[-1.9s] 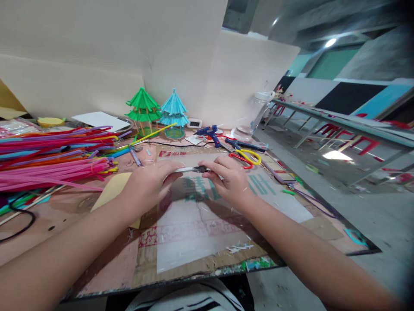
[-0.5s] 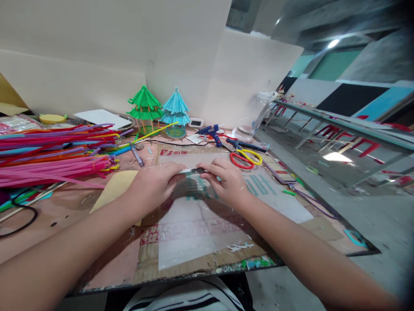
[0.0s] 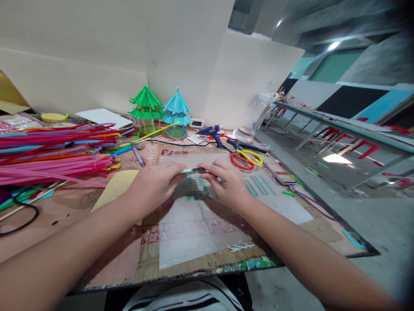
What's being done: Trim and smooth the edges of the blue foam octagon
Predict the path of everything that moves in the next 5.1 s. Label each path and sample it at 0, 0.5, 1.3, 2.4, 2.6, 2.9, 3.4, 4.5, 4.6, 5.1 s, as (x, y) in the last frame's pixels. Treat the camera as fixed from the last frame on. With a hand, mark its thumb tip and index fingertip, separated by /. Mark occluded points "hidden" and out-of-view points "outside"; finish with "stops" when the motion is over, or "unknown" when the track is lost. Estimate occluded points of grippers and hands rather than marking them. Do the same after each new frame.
light blue foam octagon: (191, 174) (191, 174) (188, 174) (190, 170) (190, 171) (190, 171) (191, 171) (186, 180) (184, 182) (192, 176)
small metal craft knife: (202, 171) (203, 171) (214, 167) (207, 169) (207, 170) (206, 170) (209, 169) (209, 174) (207, 175) (217, 169)
left hand: (181, 176)/(186, 172) (181, 176)/(186, 173) (188, 171)/(189, 166) (174, 172)/(185, 166) (174, 173)/(185, 166) (173, 174)/(184, 168) (176, 173)/(183, 170) (189, 166)/(188, 166) (187, 163)/(184, 170) (170, 152)/(168, 148)
right hand: (201, 174)/(197, 167) (202, 174)/(197, 166) (205, 169)/(204, 166) (207, 173)/(203, 164) (206, 173)/(202, 166) (206, 174)/(201, 167) (205, 172)/(201, 166) (199, 174)/(199, 179) (197, 177)/(197, 181) (205, 167)/(206, 175)

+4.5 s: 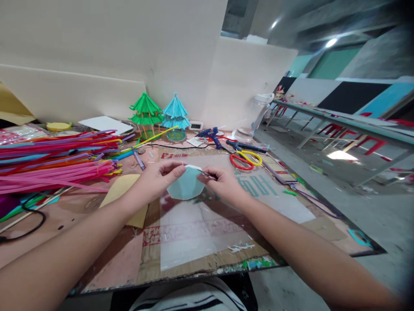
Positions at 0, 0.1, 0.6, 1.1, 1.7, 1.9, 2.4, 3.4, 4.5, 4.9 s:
light blue foam octagon: (186, 182) (184, 184) (190, 178) (186, 184) (190, 175) (186, 178) (188, 176) stops
small metal craft knife: (208, 175) (206, 177) (215, 170) (208, 175) (212, 160) (212, 167) (207, 164) (204, 172) stops
left hand: (187, 169)/(187, 169) (185, 166)/(183, 173) (169, 156)/(168, 152) (163, 154)/(168, 147) (186, 175)/(185, 173) (186, 177)/(187, 175) (180, 177)/(186, 174) stops
right hand: (197, 176)/(199, 181) (195, 179)/(196, 183) (203, 169)/(205, 176) (198, 177)/(199, 182) (207, 167)/(204, 161) (203, 173)/(201, 166) (209, 170)/(199, 160) (205, 174)/(196, 168) stops

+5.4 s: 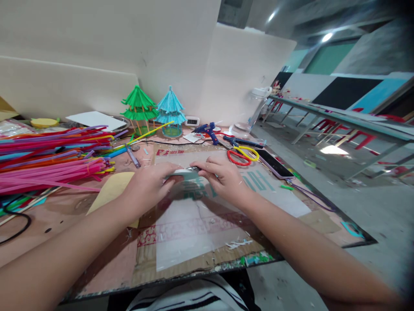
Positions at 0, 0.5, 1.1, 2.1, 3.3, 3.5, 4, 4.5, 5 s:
small metal craft knife: (199, 169) (208, 166) (204, 163) (201, 167) (206, 168) (202, 163) (199, 167) stops
left hand: (178, 177)/(183, 175) (184, 170)/(183, 165) (179, 171)/(178, 169) (178, 174)/(177, 171) (183, 171)/(184, 171) (181, 173)/(183, 171) stops
right hand: (199, 171)/(190, 165) (198, 169)/(199, 171) (203, 165)/(195, 159) (198, 169)/(192, 164) (198, 170)/(197, 168) (200, 168)/(193, 158) (197, 171)/(191, 165) stops

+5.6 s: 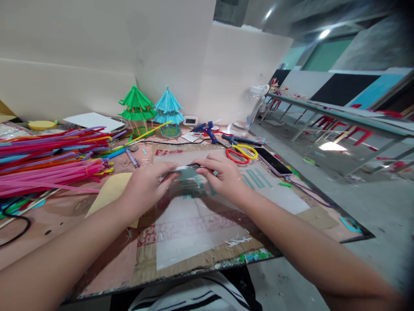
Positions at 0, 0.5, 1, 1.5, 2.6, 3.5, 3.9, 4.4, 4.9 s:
small metal craft knife: (198, 166) (200, 163) (196, 168) (205, 159) (199, 165) (198, 165) (198, 162) (199, 164) (198, 166)
right hand: (196, 170)/(191, 164) (198, 166)/(193, 162) (194, 171)/(189, 166) (198, 164)/(196, 157) (197, 169)/(192, 162) (196, 169)/(192, 162) (197, 166)/(192, 160) (195, 170)/(191, 162) (196, 169)/(191, 165)

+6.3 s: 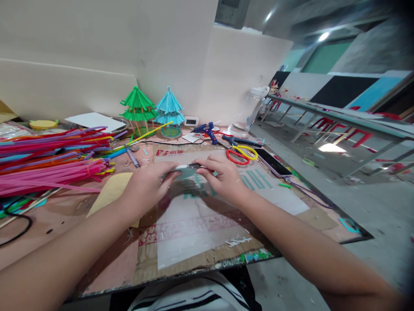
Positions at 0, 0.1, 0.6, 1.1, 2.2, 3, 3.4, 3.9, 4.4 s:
small metal craft knife: (198, 166) (198, 166) (198, 165) (197, 167) (201, 163) (204, 159) (201, 164) stops
right hand: (196, 170)/(192, 164) (196, 170)/(192, 164) (196, 169)/(192, 164) (197, 171)/(192, 164) (199, 166)/(194, 161) (204, 162)/(197, 156) (198, 168)/(194, 163) stops

